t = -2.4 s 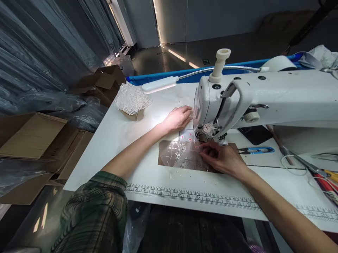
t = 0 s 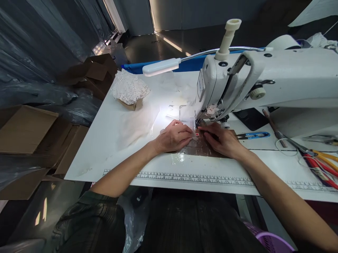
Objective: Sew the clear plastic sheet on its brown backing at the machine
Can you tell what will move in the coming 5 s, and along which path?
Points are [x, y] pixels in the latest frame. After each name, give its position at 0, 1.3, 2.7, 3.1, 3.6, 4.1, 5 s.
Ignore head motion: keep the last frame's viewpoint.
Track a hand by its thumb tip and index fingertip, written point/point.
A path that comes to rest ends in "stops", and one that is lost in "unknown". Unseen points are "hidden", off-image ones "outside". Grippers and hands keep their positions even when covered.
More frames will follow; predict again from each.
left hand: [191, 139]/[193, 140] [192, 142]/[192, 142] [194, 142]/[194, 131] [194, 137]/[195, 126] [194, 137]/[195, 127] [195, 137]/[196, 128] [193, 136]/[192, 133]
right hand: [205, 135]/[198, 128] [209, 138]/[199, 132] [204, 147]/[194, 141] [204, 144]/[195, 137] stops

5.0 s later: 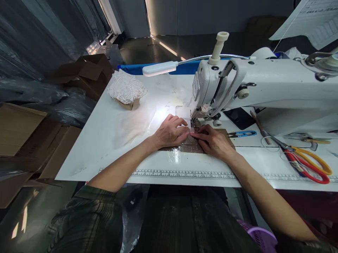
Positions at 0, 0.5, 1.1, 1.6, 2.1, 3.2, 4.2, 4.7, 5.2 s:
sheer translucent sheet: [181, 132] [182, 133] [181, 132] [179, 129] [176, 126] [172, 123] hidden hidden hidden
sheer translucent sheet: hidden hidden hidden hidden hidden hidden hidden [128, 130] [158, 136]
left hand: [189, 134]/[187, 132] [188, 142]/[189, 142] [187, 142]/[188, 139] [187, 139]/[190, 133] [188, 137]/[190, 128] [188, 139]/[191, 122] unknown
right hand: [199, 140]/[191, 135] [199, 140]/[191, 136] [199, 139]/[191, 133] [198, 137]/[193, 131] [201, 134]/[194, 129] [206, 129]/[209, 128] [208, 132]/[205, 127] stops

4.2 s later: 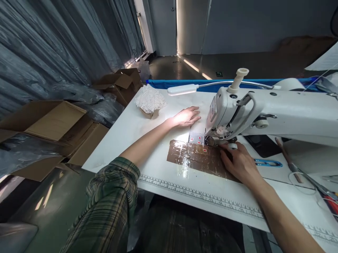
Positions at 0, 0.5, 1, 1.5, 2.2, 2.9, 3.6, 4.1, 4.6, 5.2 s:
sheer translucent sheet: hidden [146, 136] [171, 147] [194, 161] [199, 206] [199, 165] [197, 159] [193, 151] stops
right hand: [222, 152]/[220, 146] [221, 154]/[220, 146] [221, 153]/[220, 146] [221, 153]/[219, 148] [213, 189]/[195, 161] [214, 151]/[211, 149] [202, 156]/[201, 157] [202, 154]/[203, 152] [207, 153]/[201, 147] [212, 154]/[205, 146]

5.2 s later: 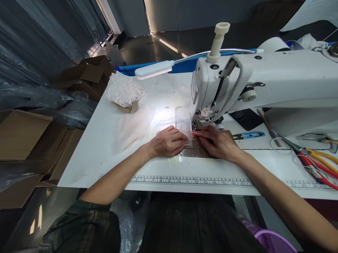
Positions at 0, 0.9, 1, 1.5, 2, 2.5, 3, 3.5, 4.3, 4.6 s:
left hand: [186, 146]/[186, 146] [186, 147]/[188, 147] [186, 147]/[188, 147] [186, 147]/[188, 147] [186, 148]/[187, 147] [186, 149]/[186, 136] [186, 148]/[187, 135] [190, 142]/[189, 132] [189, 137]/[192, 127] [191, 137]/[192, 128]
right hand: [201, 139]/[193, 132] [201, 145]/[189, 140] [201, 142]/[191, 134] [200, 142]/[190, 133] [202, 148]/[190, 144] [201, 149]/[190, 145] [201, 150]/[189, 146] [201, 149]/[190, 144] [201, 145]/[191, 142] [201, 145]/[192, 141]

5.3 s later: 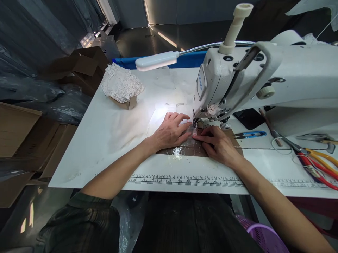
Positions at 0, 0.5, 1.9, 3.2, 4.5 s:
sheer translucent sheet: [181, 131] [182, 134] [180, 129] [174, 125] [170, 122]
left hand: [190, 134]/[191, 127] [188, 144]/[190, 144] [189, 143]/[192, 134] [191, 141]/[193, 123] [194, 142]/[191, 120]
right hand: [203, 143]/[193, 139] [203, 143]/[192, 138] [201, 139]/[195, 131] [211, 131]/[212, 130] [214, 127]/[214, 125]

